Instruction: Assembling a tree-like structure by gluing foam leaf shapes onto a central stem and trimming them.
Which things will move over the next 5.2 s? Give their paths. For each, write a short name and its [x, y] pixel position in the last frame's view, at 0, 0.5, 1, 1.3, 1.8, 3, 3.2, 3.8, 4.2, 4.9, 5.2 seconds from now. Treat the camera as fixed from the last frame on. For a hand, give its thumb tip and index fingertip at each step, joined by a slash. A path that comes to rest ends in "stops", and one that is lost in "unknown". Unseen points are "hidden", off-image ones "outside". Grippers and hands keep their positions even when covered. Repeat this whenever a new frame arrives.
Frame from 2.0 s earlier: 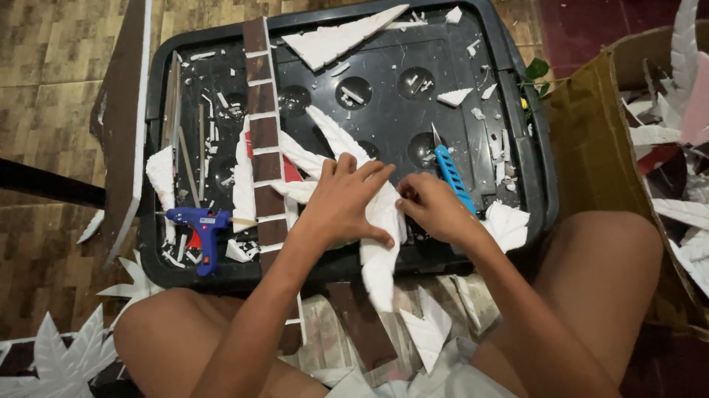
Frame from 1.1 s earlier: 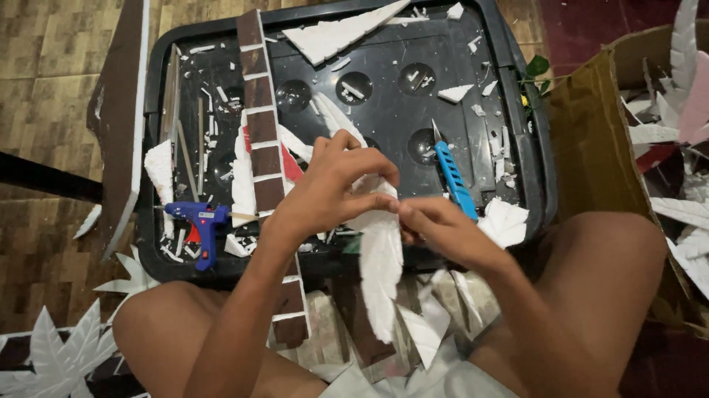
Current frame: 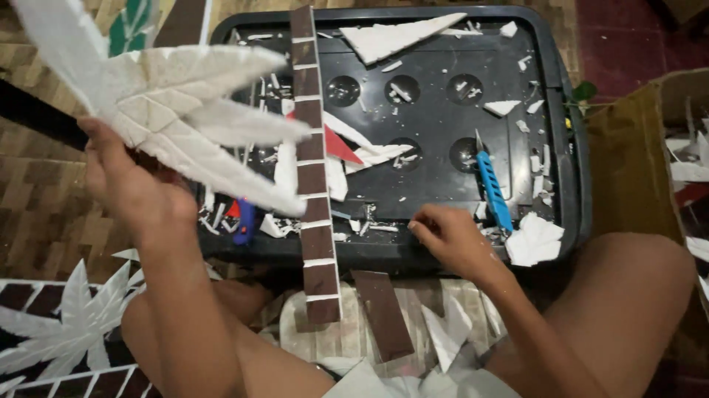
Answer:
white foam leaf cluster with green leaf: [150, 94] [185, 107] [360, 128] [442, 130] [477, 146] [463, 147] stops
white foam leaf with red and brown back: [286, 171] [286, 171] [286, 171] [288, 161] [239, 123] [366, 152] [367, 154] [377, 160] stops
left hand: [85, 128]/[117, 112] [177, 145]/[171, 148] [304, 179]/[303, 171] [290, 182]/[274, 174] [244, 137]/[235, 132] [388, 163]/[370, 152] [388, 164]/[370, 150] [397, 168]/[376, 152] [391, 167]/[370, 153] [386, 167]/[370, 154] [392, 168]/[373, 153]
right hand: [417, 228]/[419, 229] [324, 198]/[331, 199] [389, 149]/[381, 147] [459, 159]/[454, 169] [493, 176]/[484, 180] [479, 187]/[474, 186] [481, 189]/[473, 183] [486, 185]/[481, 184] [484, 187]/[480, 188] [488, 183]/[482, 183] [490, 183]/[485, 186]

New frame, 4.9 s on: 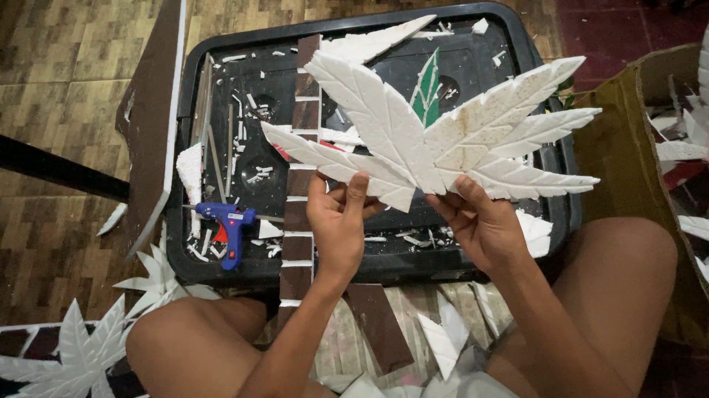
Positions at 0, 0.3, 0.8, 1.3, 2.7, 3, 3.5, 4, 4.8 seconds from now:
white foam leaf cluster with green leaf: [440, 146] [441, 145] [446, 143] [453, 141] [483, 132] [555, 116] [575, 121] [554, 117] [553, 120]
white foam leaf with red and brown back: [341, 166] [346, 169] [345, 171] [347, 195] [251, 139] [235, 158] [262, 176] stops
foam leaf with red back: [326, 145] [326, 145] [326, 145] [326, 145] [326, 145] [326, 145] [326, 145] [336, 153] [342, 118]
narrow curved white foam leaf: [337, 135] [337, 135] [337, 135] [337, 135] [337, 135] [337, 135] [337, 135] [340, 136] [366, 97]
left hand: [359, 177]/[345, 165] [365, 178]/[348, 163] [377, 180]/[350, 161] [375, 189]/[370, 180] [259, 167]/[249, 151] [237, 160]/[233, 153] [325, 147]/[324, 156] [317, 154]/[326, 142] [323, 104]/[344, 81]
right hand: [468, 182]/[461, 183] [470, 182]/[464, 186] [473, 181]/[470, 186] [477, 180]/[471, 183] [508, 170]/[501, 168] [579, 152]/[572, 157] [592, 158]/[583, 163] [579, 152]/[572, 153] [579, 155]/[569, 154]

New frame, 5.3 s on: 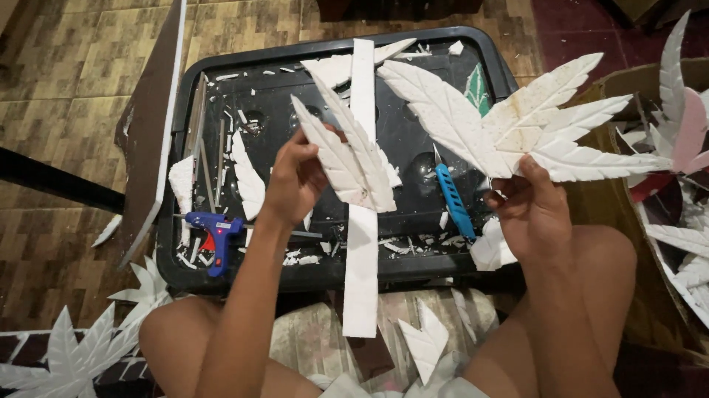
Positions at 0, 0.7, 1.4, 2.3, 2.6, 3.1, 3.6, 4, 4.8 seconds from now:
white foam leaf cluster with green leaf: [501, 133] [473, 135] [466, 146] [482, 144] [543, 142] [468, 147] [476, 141] [454, 150] [446, 151]
foam leaf with red back: [335, 157] [407, 232] [405, 220] [416, 224] [315, 214] [299, 168] stops
narrow curved white foam leaf: [357, 138] [421, 201] [431, 200] [450, 210] [547, 200] [396, 213] [368, 196] [367, 189] [357, 185]
left hand: [315, 148]/[331, 129] [402, 239]/[396, 209] [402, 217]/[424, 205] [413, 234]/[424, 215] [285, 199]/[300, 183] [406, 215]/[405, 218] [370, 194]/[362, 194] [377, 186]/[368, 184] [361, 184]/[356, 179]
right hand: [527, 155]/[520, 177] [476, 156]/[448, 186] [471, 174]/[444, 213] [500, 190]/[480, 205] [572, 174]/[549, 198] [495, 171]/[464, 203] [517, 166]/[489, 200] [500, 170]/[483, 204] [489, 174]/[473, 217]

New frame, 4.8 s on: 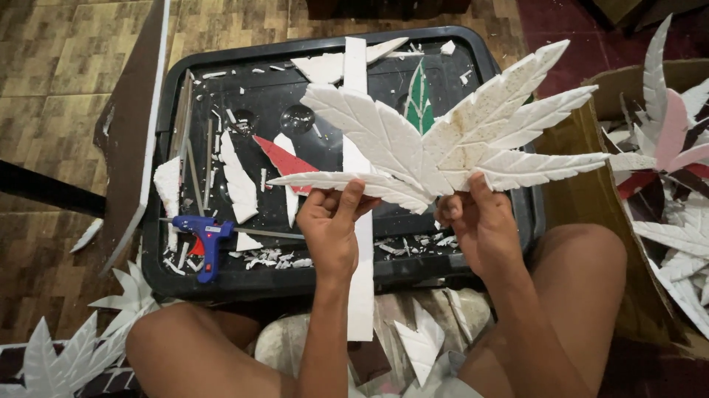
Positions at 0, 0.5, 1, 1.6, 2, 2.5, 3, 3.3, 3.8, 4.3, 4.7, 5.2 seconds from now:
white foam leaf cluster with green leaf: [441, 149] [435, 154] [433, 153] [438, 153] [438, 154] [435, 155] [442, 153] [443, 156] [425, 167] stops
narrow curved white foam leaf: [352, 184] [346, 178] [342, 180] [346, 190] [351, 204] [349, 208] [354, 208] [355, 213] [344, 224] [338, 222] [339, 227] [342, 227]
left hand: [356, 183]/[351, 178] [351, 178]/[344, 175] [355, 179]/[345, 173] [357, 190]/[349, 184] [368, 201]/[359, 196] [364, 203]/[356, 200] [393, 212]/[382, 209] [437, 211]/[420, 206] [415, 213]/[411, 212] [408, 217]/[405, 230] [412, 220]/[407, 217] [413, 218]/[410, 223]
right hand: [483, 172]/[467, 214] [477, 174]/[465, 213] [478, 172]/[459, 205] [479, 175]/[454, 185] [481, 181]/[455, 184] [478, 180]/[458, 190] [483, 180]/[466, 197] [483, 185]/[470, 206] [463, 198]/[447, 198] [442, 210]/[435, 209] stops

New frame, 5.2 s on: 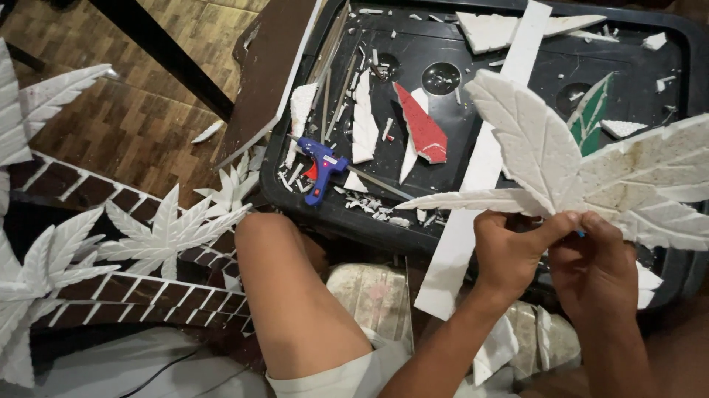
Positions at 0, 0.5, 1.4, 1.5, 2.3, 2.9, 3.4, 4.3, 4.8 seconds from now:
white foam leaf cluster with green leaf: [598, 175] [603, 178] [603, 180] [606, 178] [575, 182] [578, 176] [456, 175] [487, 176] [487, 176]
narrow curved white foam leaf: [474, 200] [472, 191] [469, 167] [470, 170] [458, 185] [403, 158] [422, 138] stops
left hand: [569, 219]/[559, 223] [565, 205]/[545, 235] [569, 192]/[560, 201] [568, 196]/[555, 202] [543, 207]/[532, 189] [484, 171]/[477, 162] [503, 197]/[491, 172] [708, 370]/outside [609, 300]/[609, 213]
right hand: [597, 219]/[582, 223] [605, 219]/[593, 240] [614, 220]/[592, 210] [615, 220]/[590, 210] [589, 227]/[592, 208] [624, 227]/[631, 206] outside [647, 374]/[660, 369] [598, 259]/[638, 220]

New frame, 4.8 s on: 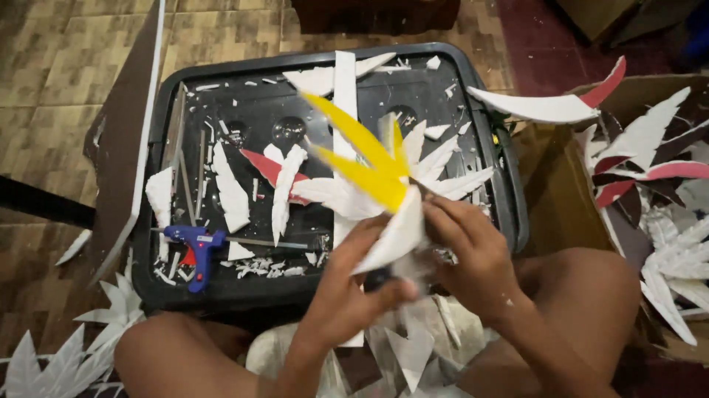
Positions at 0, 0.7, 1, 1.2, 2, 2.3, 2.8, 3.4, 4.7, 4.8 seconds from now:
star-shaped foam leaf cluster with yellow and brown back: [401, 193] [425, 188] [430, 201] [432, 199] [426, 195] [426, 195] [427, 197] [420, 210] [416, 219] [418, 219]
left hand: [405, 286]/[403, 216] [357, 240]/[356, 223] [357, 239]/[358, 224] [357, 238]/[358, 224] [353, 237]/[354, 223] [353, 237]/[354, 223] [359, 242]/[360, 227] [367, 263]/[367, 234] [397, 285]/[398, 246] [397, 284]/[399, 247]
right hand: [422, 249]/[429, 212] [429, 237]/[424, 227] [439, 237]/[435, 227] [444, 237]/[429, 225] [430, 249]/[422, 213] [428, 248]/[421, 211] [433, 247]/[428, 219] [437, 252]/[432, 246] [407, 239]/[437, 227] [409, 239]/[437, 225]

